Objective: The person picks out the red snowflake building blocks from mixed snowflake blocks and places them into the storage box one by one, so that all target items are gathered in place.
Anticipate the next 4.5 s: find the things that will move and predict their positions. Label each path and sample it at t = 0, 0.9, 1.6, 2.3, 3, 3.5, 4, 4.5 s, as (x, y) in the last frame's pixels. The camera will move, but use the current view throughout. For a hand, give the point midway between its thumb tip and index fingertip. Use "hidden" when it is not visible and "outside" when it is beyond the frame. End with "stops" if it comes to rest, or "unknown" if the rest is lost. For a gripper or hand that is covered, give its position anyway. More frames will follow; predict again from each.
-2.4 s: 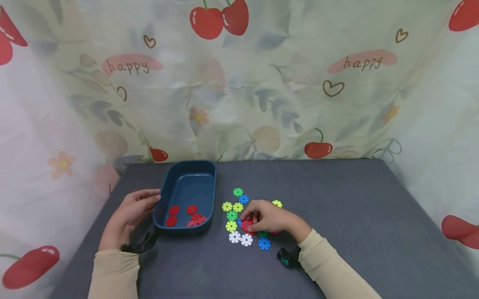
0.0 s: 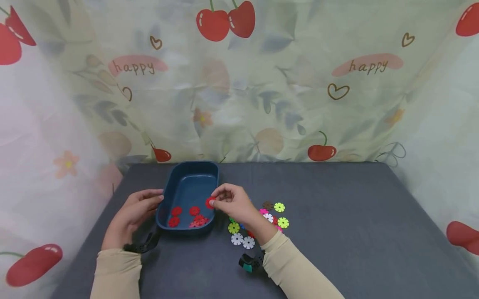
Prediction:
red snowflake block: (211, 203) (188, 219) stops
red snowflake block: (257, 222) (257, 222) (257, 222) (257, 222) (256, 221) (258, 222) (257, 219) (254, 212)
right hand: (212, 198) (211, 200) (225, 196) (249, 214) (254, 218) (254, 219) (254, 219) (252, 209)

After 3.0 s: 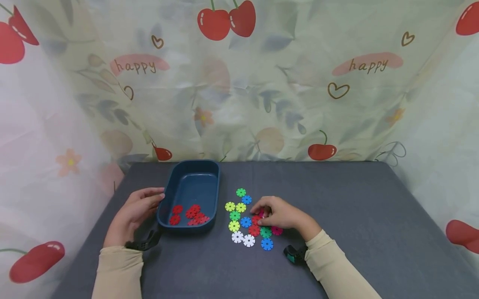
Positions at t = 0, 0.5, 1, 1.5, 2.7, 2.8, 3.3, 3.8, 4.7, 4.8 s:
red snowflake block: (257, 219) (258, 220) (257, 218) (254, 210) (213, 198) (210, 199) (197, 203) stops
right hand: (254, 216) (254, 218) (255, 217) (252, 207) (211, 194) (212, 194) (224, 193) (243, 201) (250, 222) (250, 223)

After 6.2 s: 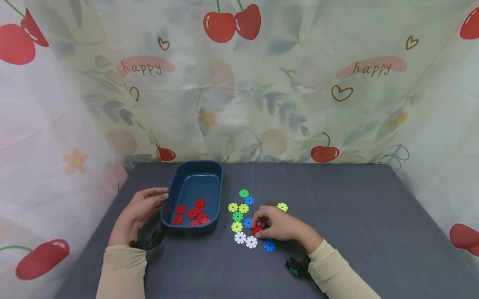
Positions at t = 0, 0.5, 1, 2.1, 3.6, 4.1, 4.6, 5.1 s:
red snowflake block: (257, 230) (257, 227) (256, 226) (256, 220) (211, 215) stops
right hand: (254, 230) (253, 227) (253, 226) (251, 219) (216, 197) (238, 195) (265, 201) (273, 210)

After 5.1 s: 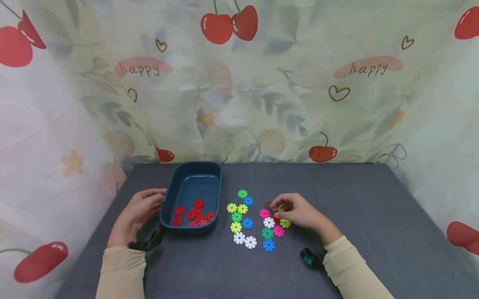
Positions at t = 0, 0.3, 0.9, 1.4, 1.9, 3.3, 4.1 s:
red snowflake block: (275, 220) (275, 220) (275, 220) (276, 219) (277, 220) (275, 217) (264, 203)
right hand: (272, 210) (272, 212) (272, 215) (271, 217) (271, 218) (272, 215) (262, 200)

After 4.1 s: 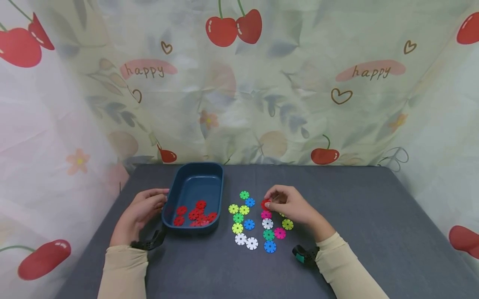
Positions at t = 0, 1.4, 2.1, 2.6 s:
red snowflake block: (266, 204) (207, 218) hidden hidden
right hand: (264, 201) (215, 200) (235, 199) (270, 196)

